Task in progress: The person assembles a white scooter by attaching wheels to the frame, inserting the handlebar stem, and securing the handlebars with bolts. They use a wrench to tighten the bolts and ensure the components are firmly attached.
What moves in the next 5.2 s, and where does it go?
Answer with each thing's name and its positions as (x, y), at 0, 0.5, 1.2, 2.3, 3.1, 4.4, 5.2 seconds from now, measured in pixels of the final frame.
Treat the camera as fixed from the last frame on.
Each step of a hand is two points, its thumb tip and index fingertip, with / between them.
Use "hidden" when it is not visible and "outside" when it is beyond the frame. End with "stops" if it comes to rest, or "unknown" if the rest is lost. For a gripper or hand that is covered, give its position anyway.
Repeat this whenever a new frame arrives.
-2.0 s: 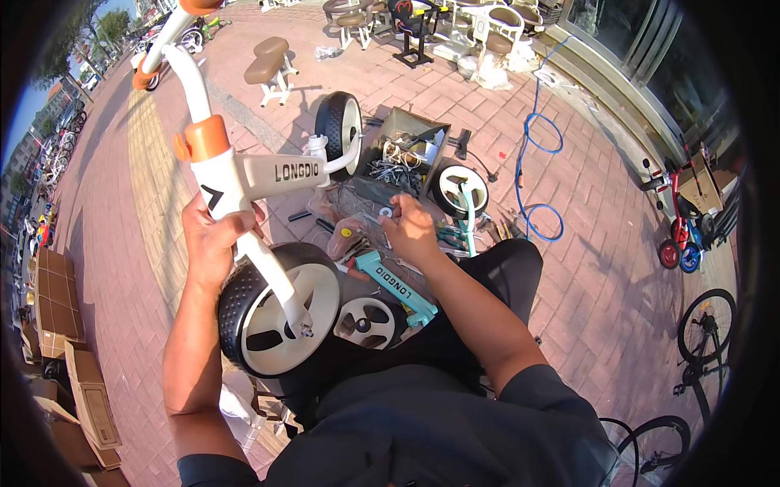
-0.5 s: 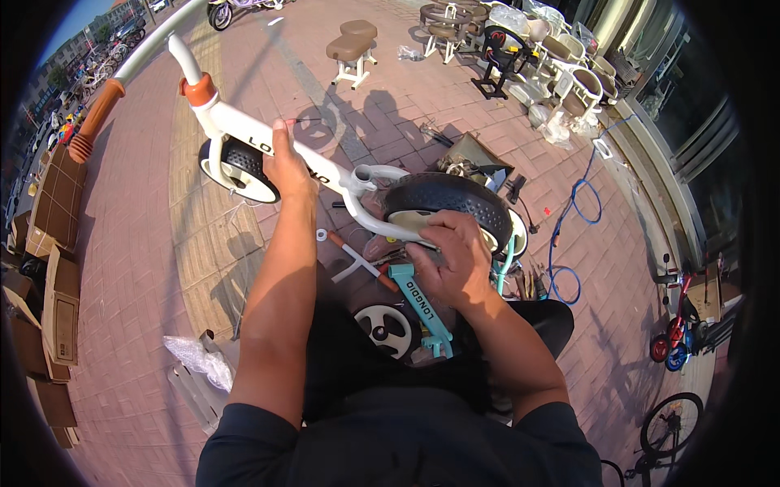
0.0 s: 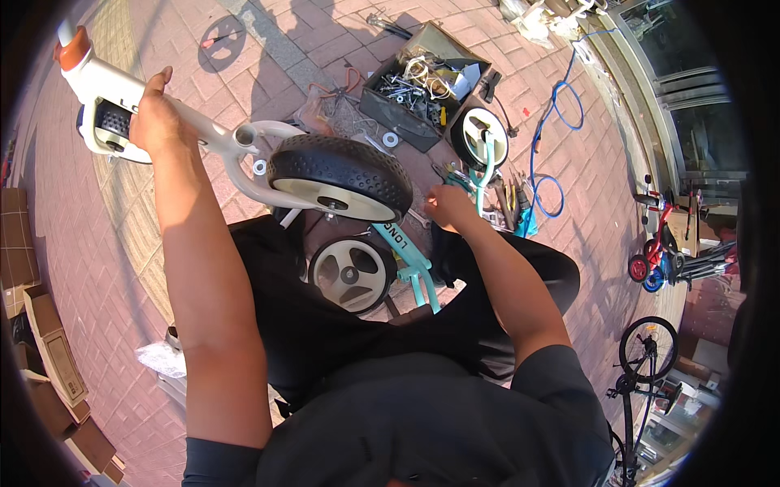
white balance bike with orange grips: (201, 130) (210, 106) (220, 98) (188, 109) (192, 109) (328, 140) (392, 162)
small plastic bag with yellow sticker: (342, 161) (342, 161) (337, 175) (371, 243) (377, 267) hidden hidden
silver bolt: hidden (387, 173) (387, 173) (387, 173) (387, 176) (414, 171) (430, 167)
small metal socket wrench: (429, 200) hidden hidden hidden hidden (408, 183) (423, 171)
left hand: (165, 71)/(162, 88) (143, 68)/(144, 71) (155, 68)/(159, 70) (110, 97)/(118, 100) (132, 73)/(134, 75) (298, 44)/(310, 69) (392, 122)/(390, 130)
right hand: (424, 207)/(431, 202) (381, 269)/(388, 262) (351, 181)/(359, 168) (383, 247)/(394, 240) (383, 182)/(390, 182) (416, 179)/(406, 182) (431, 174)/(430, 172)

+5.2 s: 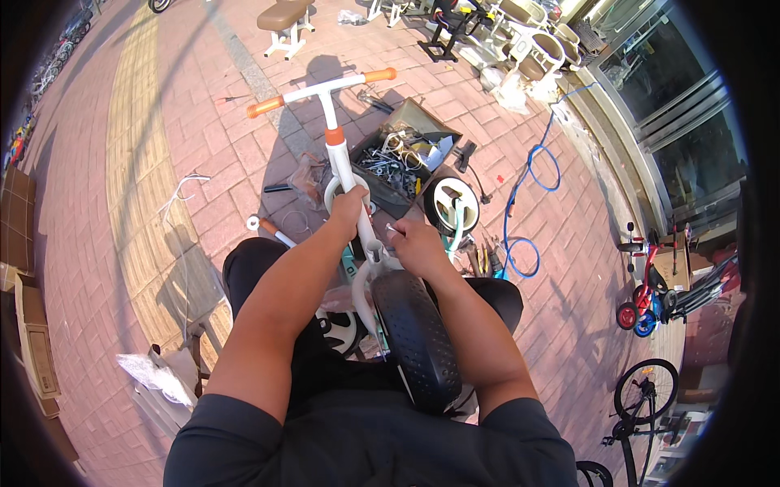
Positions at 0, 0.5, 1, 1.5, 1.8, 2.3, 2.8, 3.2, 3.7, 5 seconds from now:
white balance bike with orange grips: (364, 225) (361, 201) stops
silver bolt: (391, 228) (384, 221) (382, 220) (388, 217) (386, 215) (386, 214) (380, 212) (382, 215) (391, 224) (389, 226)
small metal socket wrench: (382, 230) (391, 227) (399, 224) (401, 220) (404, 220) (400, 210) (398, 208) (397, 213) (409, 234) (406, 233)
left hand: (365, 189)/(364, 197) (369, 216)/(362, 215) (376, 219)/(380, 223) (381, 216)/(382, 227) (377, 212)/(380, 225) (380, 214)/(384, 233) (372, 213)/(378, 233) (374, 213)/(378, 234) (383, 218)/(382, 234) (381, 216)/(385, 225)
right hand: (391, 233)/(392, 233) (386, 233)/(386, 225) (389, 226)/(393, 216) (397, 222)/(397, 211) (388, 225)/(398, 208) (404, 226)/(403, 200) (401, 215)/(397, 216) (405, 215)/(406, 229) (427, 234)/(415, 228) (417, 234)/(422, 229)

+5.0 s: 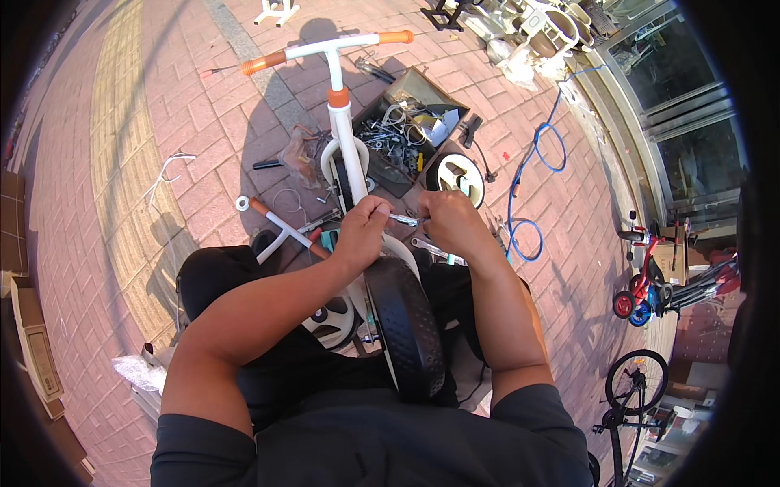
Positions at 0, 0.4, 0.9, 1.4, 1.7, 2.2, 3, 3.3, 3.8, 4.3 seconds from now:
silver bolt: (394, 217) (394, 216) (386, 211) (364, 212) (360, 243) (357, 238) (371, 241) stops
small metal socket wrench: (411, 222) (406, 217) (411, 200) (385, 228) (384, 228) (384, 229) (387, 231) stops
left hand: (383, 202)/(387, 211) (388, 205)/(387, 222) (375, 199)/(381, 214) (353, 199)/(362, 209) (354, 225)/(361, 230) (346, 229)/(354, 225) (360, 239)/(364, 249) (361, 242)/(364, 249) (363, 248)/(350, 251) (364, 245)/(361, 255)
right hand: (423, 222)/(429, 217) (409, 231)/(414, 223) (404, 210)/(411, 206) (385, 241)/(394, 238) (384, 240)/(393, 238) (383, 239)/(392, 238) (386, 244)/(395, 240) (393, 242)/(393, 240) stops

